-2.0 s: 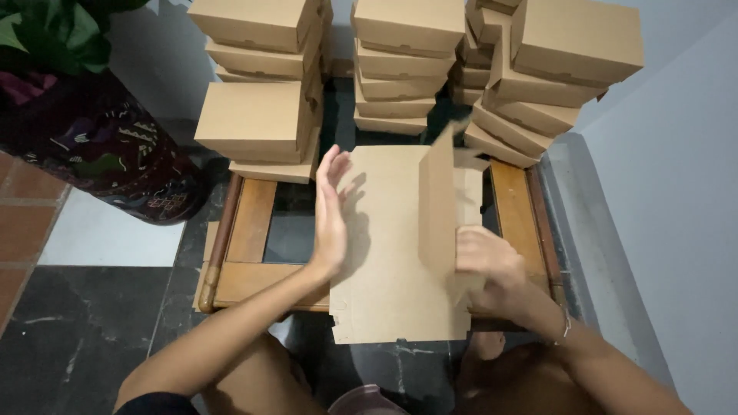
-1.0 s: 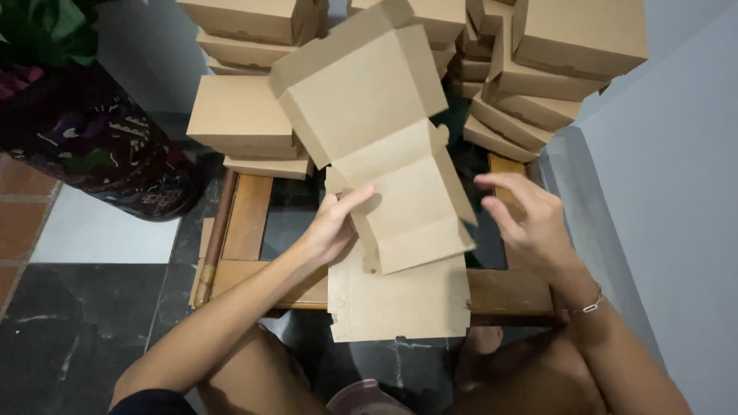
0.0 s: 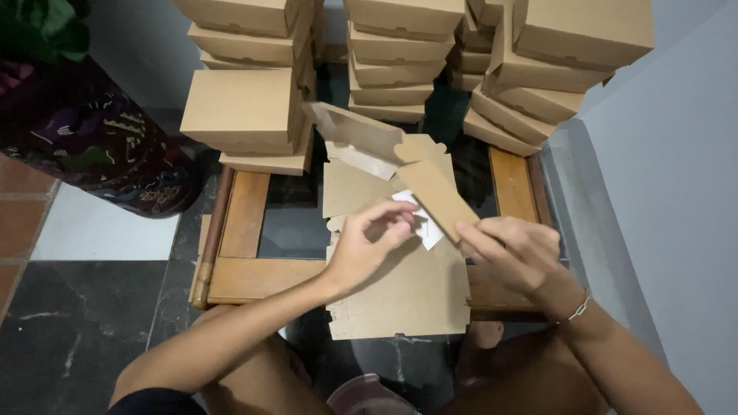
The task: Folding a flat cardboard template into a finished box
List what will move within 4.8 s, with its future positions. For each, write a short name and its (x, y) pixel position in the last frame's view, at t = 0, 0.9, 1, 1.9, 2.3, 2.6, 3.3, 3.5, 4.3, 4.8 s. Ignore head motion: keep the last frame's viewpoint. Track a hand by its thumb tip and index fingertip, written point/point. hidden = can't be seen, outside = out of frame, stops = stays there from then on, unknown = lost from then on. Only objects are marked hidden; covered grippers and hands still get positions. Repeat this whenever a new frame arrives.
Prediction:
brown cardboard box template: (404, 173) (402, 164) (405, 164) (379, 166) (379, 166) (373, 169) (373, 169) (372, 171) (400, 162) (395, 168)
left hand: (414, 227)/(420, 208) (426, 237)/(407, 241) (422, 238)/(408, 246) (413, 224)/(414, 225) (411, 222)/(416, 224) (410, 217)/(417, 222) (415, 223)/(424, 223) (417, 228)/(424, 225) (435, 185)/(441, 183) (411, 193)/(420, 189)
right hand: (468, 233)/(462, 225) (428, 262)/(434, 251) (427, 269)/(434, 258) (434, 227)/(441, 230) (432, 229)/(441, 231) (429, 230)/(446, 234) (437, 219)/(454, 228) (441, 218)/(456, 226) (470, 192)/(474, 164) (445, 216)/(449, 195)

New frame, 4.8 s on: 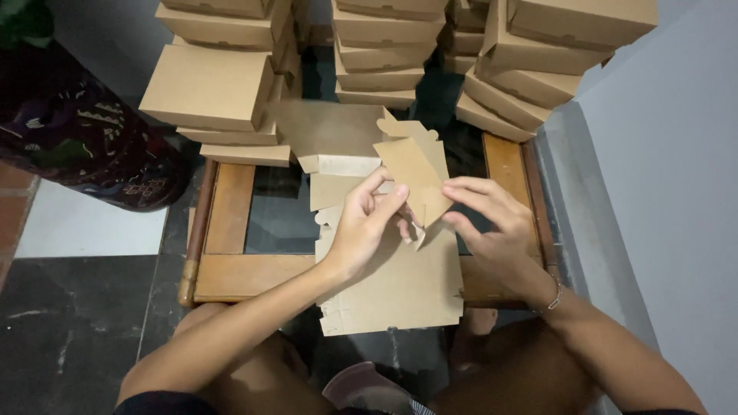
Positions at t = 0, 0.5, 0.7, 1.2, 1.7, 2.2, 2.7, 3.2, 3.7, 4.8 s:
left hand: (403, 185)/(412, 181) (403, 190)/(407, 201) (404, 190)/(409, 204) (408, 192)/(413, 206) (407, 193)/(413, 206) (419, 205)/(423, 211) (419, 204)/(428, 210) (420, 200)/(431, 207) (410, 203)/(417, 172) (415, 258)/(411, 221)
right hand: (439, 208)/(443, 186) (438, 205)/(443, 190) (440, 201)/(445, 185) (440, 203)/(446, 188) (436, 206)/(440, 193) (443, 207)/(444, 205) (439, 207)/(439, 207) (435, 206)/(433, 202) (438, 208)/(440, 199) (482, 177)/(484, 157)

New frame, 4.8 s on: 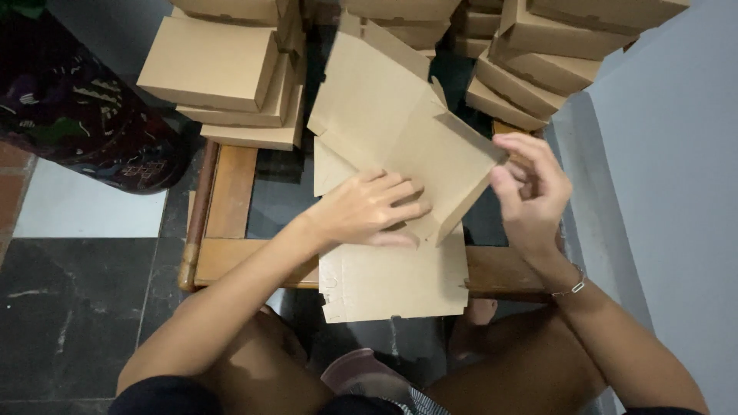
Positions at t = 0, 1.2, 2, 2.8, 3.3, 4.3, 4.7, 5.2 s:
brown cardboard box template: (398, 138) (388, 178) (391, 171) (373, 181) (380, 181) (384, 179) (383, 178) (388, 171)
left hand: (421, 245)/(417, 207) (430, 212)/(426, 218) (417, 192)/(426, 199) (418, 195)/(429, 198) (422, 196)/(435, 200) (425, 195)/(436, 200) (425, 195)/(436, 199) (419, 187)/(434, 178)
right hand: (495, 162)/(498, 141) (454, 200)/(481, 160) (467, 171)/(473, 155) (441, 202)/(462, 203) (431, 196)/(440, 184) (437, 189)/(444, 175) (443, 187)/(450, 171) (444, 196)/(450, 154)

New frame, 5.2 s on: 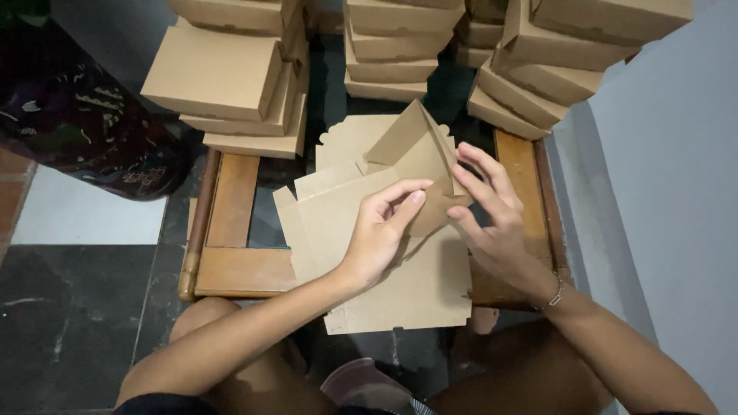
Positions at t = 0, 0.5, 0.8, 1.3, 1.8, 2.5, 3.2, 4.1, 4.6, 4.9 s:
brown cardboard box template: (390, 179) (398, 176) (399, 181) (407, 183) (407, 187) (408, 174) (400, 168) stops
left hand: (421, 194)/(436, 186) (433, 201)/(449, 184) (447, 214)/(457, 191) (434, 203)/(446, 179) (449, 220)/(462, 198) (434, 211)/(444, 190) (422, 206)/(433, 198) (415, 219)/(422, 213) (421, 218)/(424, 220) (421, 210)/(432, 203)
right hand: (446, 204)/(452, 162) (453, 197)/(461, 160) (447, 192)/(455, 171) (462, 192)/(471, 184) (464, 194)/(475, 192) (458, 192)/(460, 168) (445, 191)/(448, 184) (443, 192)/(450, 186) (439, 191)/(439, 190) (439, 188)/(442, 185)

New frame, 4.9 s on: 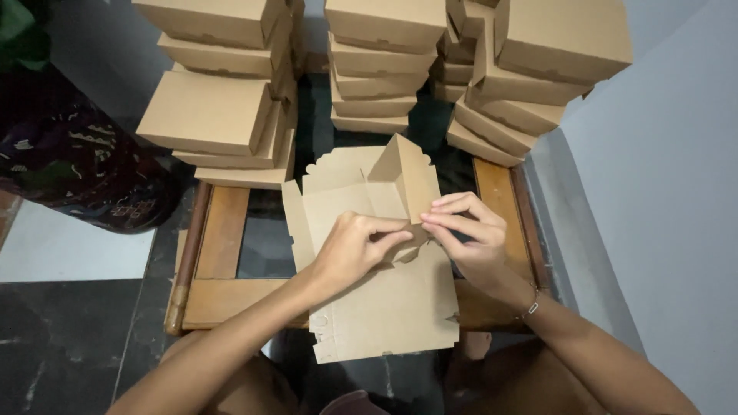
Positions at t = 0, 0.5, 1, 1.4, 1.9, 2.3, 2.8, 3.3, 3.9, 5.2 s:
brown cardboard box template: (381, 204) (377, 203) (375, 205) (379, 206) (383, 195) (377, 186) (383, 192) (383, 192) (385, 189) (396, 191)
left hand: (406, 239)/(416, 232) (409, 235)/(419, 235) (415, 241)/(422, 236) (407, 246)/(420, 238) (408, 233)/(416, 236) (395, 209)/(394, 192) (404, 221)/(406, 205) (398, 226)/(395, 235) (402, 228)/(404, 241) (421, 242)/(424, 236)
right hand: (422, 218)/(423, 215) (413, 222)/(415, 219) (415, 222)/(417, 219) (421, 223)/(421, 214) (426, 220)/(436, 200) (411, 236)/(417, 210) (417, 237)/(426, 232) (417, 234)/(425, 233) (423, 228)/(433, 226) (446, 242)/(440, 183)

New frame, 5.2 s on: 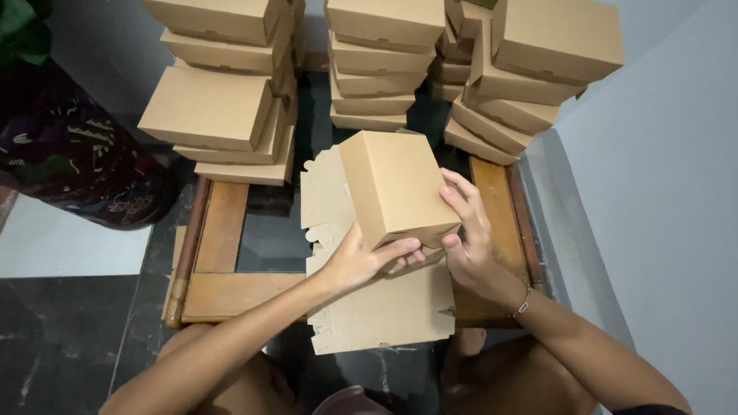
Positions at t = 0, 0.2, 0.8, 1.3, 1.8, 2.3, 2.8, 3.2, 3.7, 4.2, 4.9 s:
brown cardboard box template: (395, 190) (394, 193) (393, 197) (388, 200) (385, 199) (410, 208) (404, 209) (419, 207) (434, 178) (387, 191) (382, 192)
left hand: (420, 241)/(422, 234) (419, 242)/(422, 232) (418, 245)/(425, 243) (420, 247)/(426, 247) (419, 245)/(421, 237) (389, 218)/(400, 210) (375, 204)/(382, 202) (381, 208)/(386, 202) (381, 184)/(354, 144) (358, 192)/(359, 188) (361, 201)/(354, 204)
right hand: (444, 240)/(439, 183) (442, 237)/(440, 185) (454, 243)/(441, 194) (434, 241)/(438, 198) (424, 239)/(436, 197) (493, 246)/(481, 167) (448, 215)/(463, 175) (475, 188)/(482, 174) (485, 183)/(481, 167) (477, 192)/(468, 187) (438, 219)/(434, 202)

